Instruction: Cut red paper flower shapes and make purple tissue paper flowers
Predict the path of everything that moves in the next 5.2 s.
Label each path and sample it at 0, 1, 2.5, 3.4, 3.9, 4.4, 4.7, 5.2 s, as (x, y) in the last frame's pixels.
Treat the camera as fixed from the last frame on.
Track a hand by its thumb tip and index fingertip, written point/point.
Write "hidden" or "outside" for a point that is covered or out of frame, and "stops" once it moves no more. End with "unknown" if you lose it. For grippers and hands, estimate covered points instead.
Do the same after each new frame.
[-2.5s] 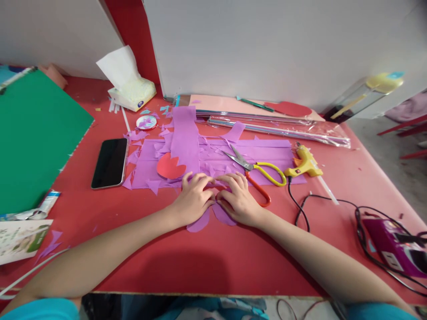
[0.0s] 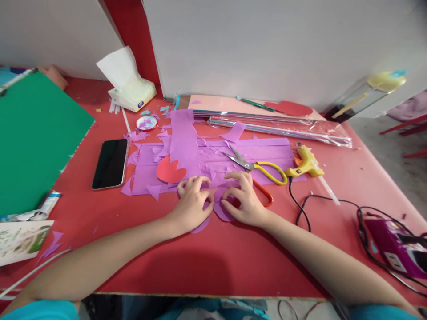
purple tissue paper petal: (225, 205) (222, 203) (221, 195) (222, 187) (225, 192) (224, 186) (226, 198) (222, 196)
left hand: (210, 200)/(211, 204) (211, 198)/(214, 202) (216, 199)/(215, 200) (208, 186)/(209, 191) (210, 190)/(212, 194) (210, 188)/(210, 191) (212, 197)/(212, 201) (212, 200)/(212, 202)
right hand: (225, 199)/(225, 200) (218, 202)/(223, 201) (218, 201)/(219, 203) (229, 187)/(229, 183) (233, 184)/(237, 196) (231, 187)/(234, 193) (222, 201)/(225, 201) (219, 204)/(219, 204)

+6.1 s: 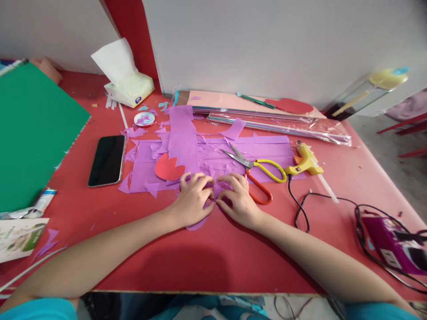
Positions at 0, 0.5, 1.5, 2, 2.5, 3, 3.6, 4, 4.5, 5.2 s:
purple tissue paper petal: (221, 191) (220, 191) (222, 181) (223, 192) (221, 194) (222, 195) (223, 197) (224, 196) (226, 196) (227, 194)
left hand: (215, 201)/(212, 199) (213, 198)/(212, 200) (208, 185)/(209, 188) (211, 197)/(211, 202) (211, 198)/(211, 202) (210, 197)/(211, 201) (215, 197)/(219, 194) (217, 196)/(219, 194) (217, 196)/(218, 196) (218, 199)/(216, 200)
right hand: (218, 199)/(219, 201) (220, 199)/(220, 201) (233, 185)/(233, 196) (226, 195)/(225, 194) (222, 201)/(222, 202) (225, 204)/(222, 201) (221, 203)/(217, 192) (222, 202)/(220, 196) (223, 200)/(221, 200) (222, 199)/(221, 202)

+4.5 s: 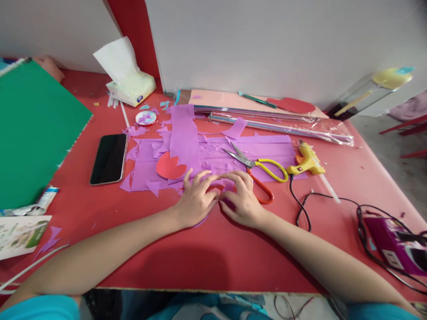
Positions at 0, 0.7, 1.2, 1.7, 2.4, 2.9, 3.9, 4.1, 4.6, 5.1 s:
purple tissue paper petal: (199, 222) (199, 222) (199, 222) (199, 222) (199, 222) (199, 222) (199, 222) (197, 214) (201, 218) (208, 225)
left hand: (219, 195)/(220, 195) (219, 198)/(217, 199) (221, 197)/(218, 197) (223, 201)/(216, 198) (217, 199)/(217, 205) (219, 197)/(213, 194) (201, 194)/(201, 197) (202, 197)/(202, 198) (205, 201)/(206, 204) (209, 206)/(208, 206)
right hand: (224, 199)/(222, 199) (223, 198)/(222, 201) (223, 198)/(222, 201) (221, 201)/(220, 203) (221, 204)/(218, 207) (223, 198)/(222, 201) (231, 206)/(227, 208) (228, 207)/(228, 210) (232, 197)/(227, 196) (219, 206)/(219, 206)

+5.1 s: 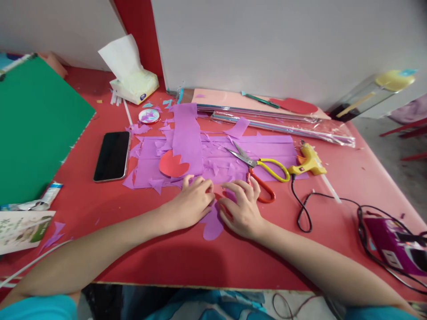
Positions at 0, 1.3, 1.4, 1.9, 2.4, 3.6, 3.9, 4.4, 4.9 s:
purple tissue paper petal: (212, 221) (212, 219) (212, 219) (213, 219) (212, 212) (214, 219) stops
left hand: (212, 204)/(210, 204) (208, 198)/(207, 200) (208, 198)/(207, 201) (208, 199)/(206, 201) (204, 194)/(197, 197) (215, 198)/(214, 202) (210, 194)/(210, 198) (216, 198)/(214, 202) (215, 198)/(215, 201)

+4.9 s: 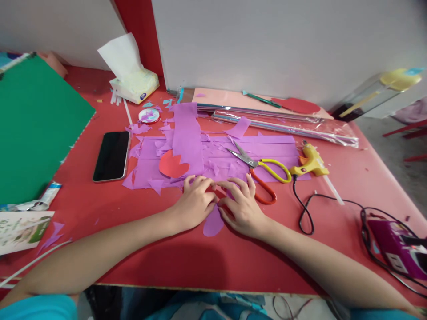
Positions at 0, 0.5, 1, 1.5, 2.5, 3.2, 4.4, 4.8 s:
purple tissue paper petal: (213, 220) (215, 220) (214, 217) (217, 194) (213, 212) stops
left hand: (216, 199)/(216, 202) (217, 200)/(217, 204) (217, 197)/(216, 200) (211, 183)/(203, 187) (212, 198)/(209, 200) (216, 200)/(214, 202) stops
right hand: (221, 204)/(220, 203) (221, 201)/(221, 204) (222, 200)/(221, 202) (231, 190)/(230, 192) (224, 200)/(223, 203) stops

